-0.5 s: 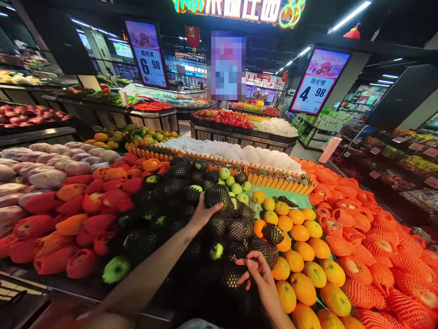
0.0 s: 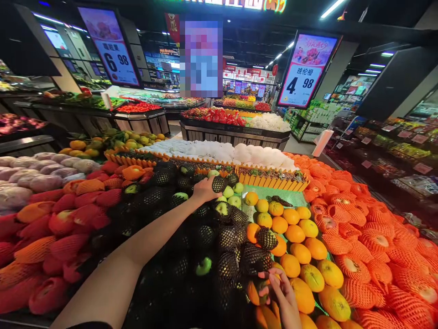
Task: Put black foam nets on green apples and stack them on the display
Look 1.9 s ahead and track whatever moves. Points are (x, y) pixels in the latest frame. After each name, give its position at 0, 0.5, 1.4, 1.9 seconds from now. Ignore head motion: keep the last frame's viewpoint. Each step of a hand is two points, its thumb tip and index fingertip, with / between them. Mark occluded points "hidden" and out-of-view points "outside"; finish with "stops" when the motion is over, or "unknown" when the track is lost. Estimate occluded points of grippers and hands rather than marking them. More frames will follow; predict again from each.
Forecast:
green apple in black foam net: (218, 185) (209, 189) (241, 203) hidden
bare green apple: hidden (249, 208) (278, 230) hidden
left hand: (221, 193)/(215, 177) (211, 199)/(205, 178) (241, 212)/(240, 194) (259, 212)/(253, 202)
right hand: (270, 274)/(268, 272) (246, 208)/(247, 205) (271, 219)/(268, 217) unknown

